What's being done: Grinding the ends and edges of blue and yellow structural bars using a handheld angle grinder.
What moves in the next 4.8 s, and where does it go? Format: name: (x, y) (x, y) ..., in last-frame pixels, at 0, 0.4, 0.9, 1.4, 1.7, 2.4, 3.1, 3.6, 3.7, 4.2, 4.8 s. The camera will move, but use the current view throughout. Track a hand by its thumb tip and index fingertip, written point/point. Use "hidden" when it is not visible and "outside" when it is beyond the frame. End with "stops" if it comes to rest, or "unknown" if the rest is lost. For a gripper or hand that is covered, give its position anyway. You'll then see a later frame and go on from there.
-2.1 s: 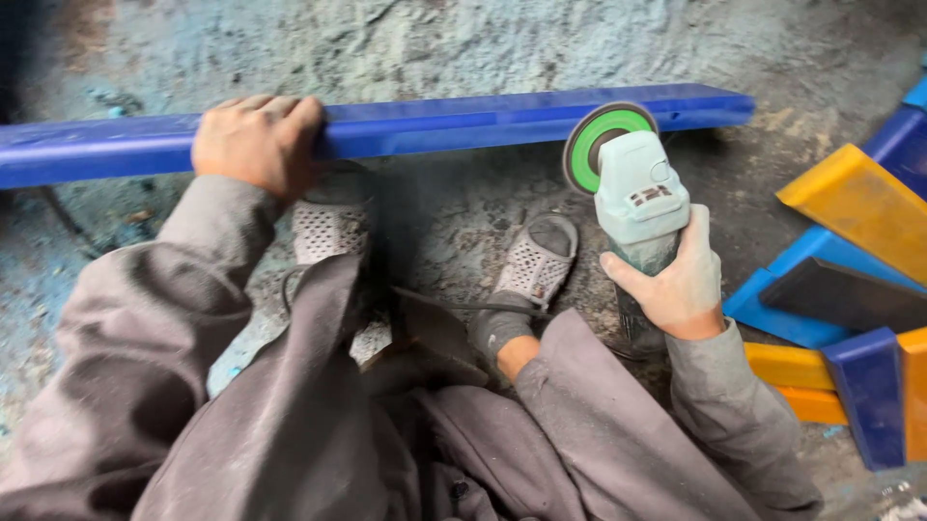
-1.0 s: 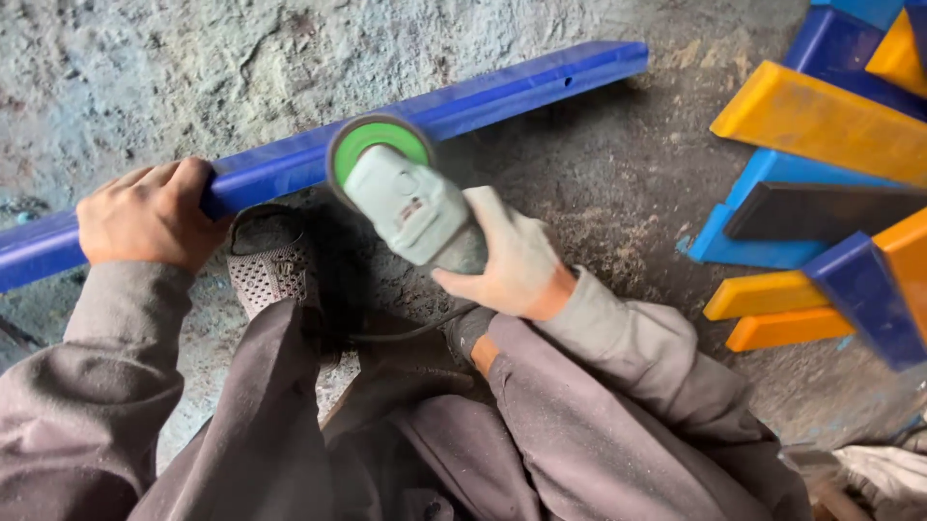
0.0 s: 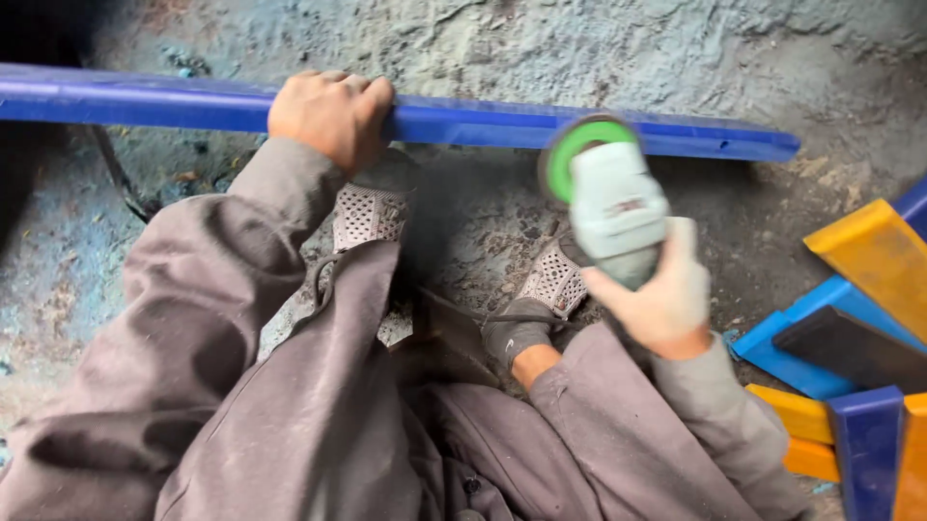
long blue bar: (413, 120) (253, 117) (410, 113) (555, 95) (646, 73) (464, 27) (492, 38) (519, 24) (522, 27) (556, 2) (520, 9)
angle grinder with green disc: (618, 217) (592, 202) (855, 229) (801, 343) (824, 335) (559, 106) (380, 89) (782, 122) (794, 124) (413, 33) (739, 111)
left hand: (381, 119)/(370, 105) (378, 128)/(365, 110) (370, 124)/(358, 101) (532, 113)/(545, 73) (613, 66)/(641, 48) outside (79, 8)/outside outside outside outside outside
right hand: (588, 268)/(647, 226) (567, 263)/(622, 209) (813, 244)/(864, 231) (783, 352)/(819, 322) (785, 349)/(839, 321) (529, 162)/(598, 112) (379, 166)/(418, 89) (731, 154)/(797, 117) (739, 155)/(806, 125) (407, 118)/(461, 31) (683, 161)/(756, 122)

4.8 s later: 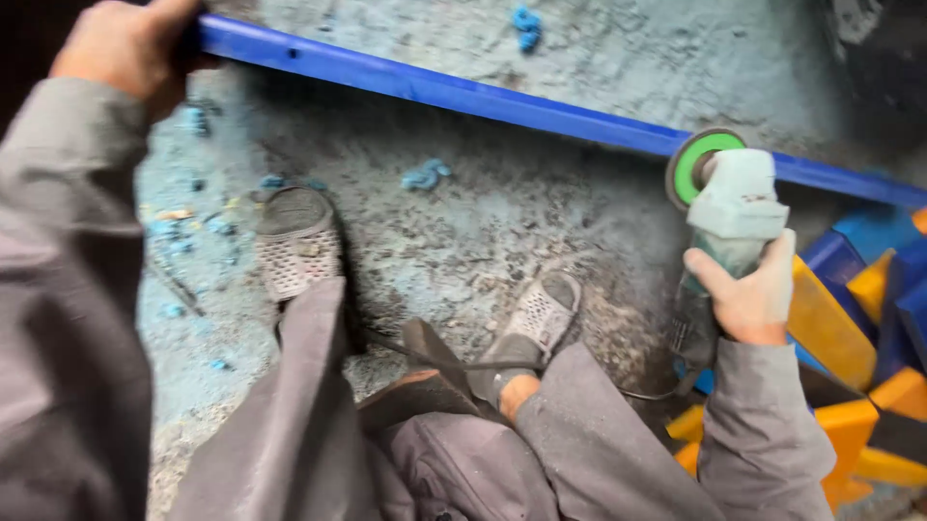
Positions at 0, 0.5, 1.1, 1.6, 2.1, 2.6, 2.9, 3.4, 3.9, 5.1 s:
long blue bar: (558, 119) (565, 118) (521, 156) (529, 175) (492, 148) (557, 151) (576, 170) (639, 212) (720, 271) (720, 271)
angle grinder with green disc: (731, 220) (679, 189) (218, 164) (289, 180) (158, 174) (537, 224) (687, 294) (746, 388) (864, 455) (806, 437)
left hand: (212, 53)/(198, 27) (225, 56)/(199, 33) (212, 107)/(189, 65) (214, 122)/(187, 76) (208, 111)/(180, 76) (194, 100)/(189, 55) (234, 81)/(220, 35) (322, 213)/(358, 115) (623, 429)/(653, 363) (543, 301)/(548, 258)
right hand: (689, 253)/(743, 229) (638, 239)/(700, 204) (326, 214)/(347, 127) (347, 228)/(368, 144) (295, 222)/(311, 134) (523, 276)/(574, 230) (643, 322)/(691, 311) (704, 385)/(727, 361) (715, 377)/(671, 346) outside/(725, 489)

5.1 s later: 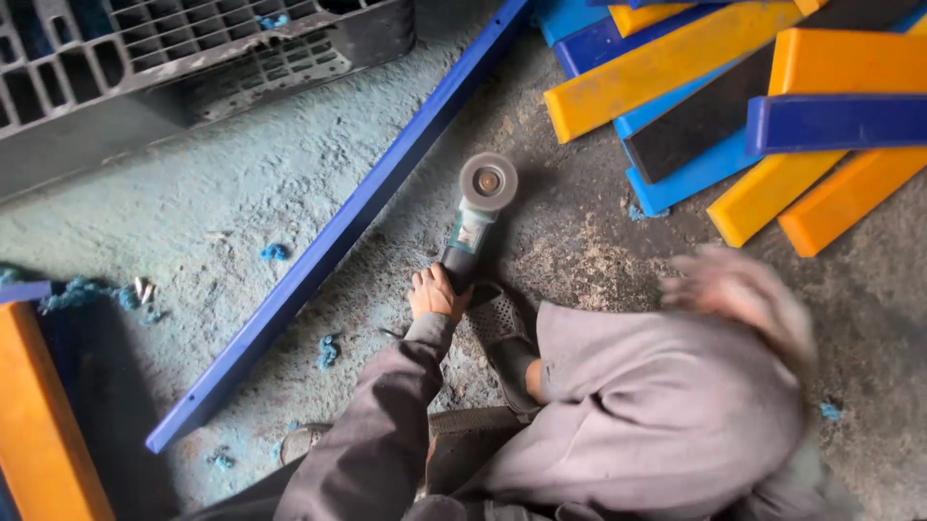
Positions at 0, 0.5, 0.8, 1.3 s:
angle grinder with green disc: (475, 220) (482, 246) (474, 230) (482, 230)
left hand: (476, 287)/(438, 265) (467, 291)/(434, 266) (465, 288)/(428, 256) (446, 274)/(425, 243)
right hand: (739, 275)/(701, 253) (588, 341)/(559, 260) (584, 330)/(549, 245) (603, 329)/(574, 242)

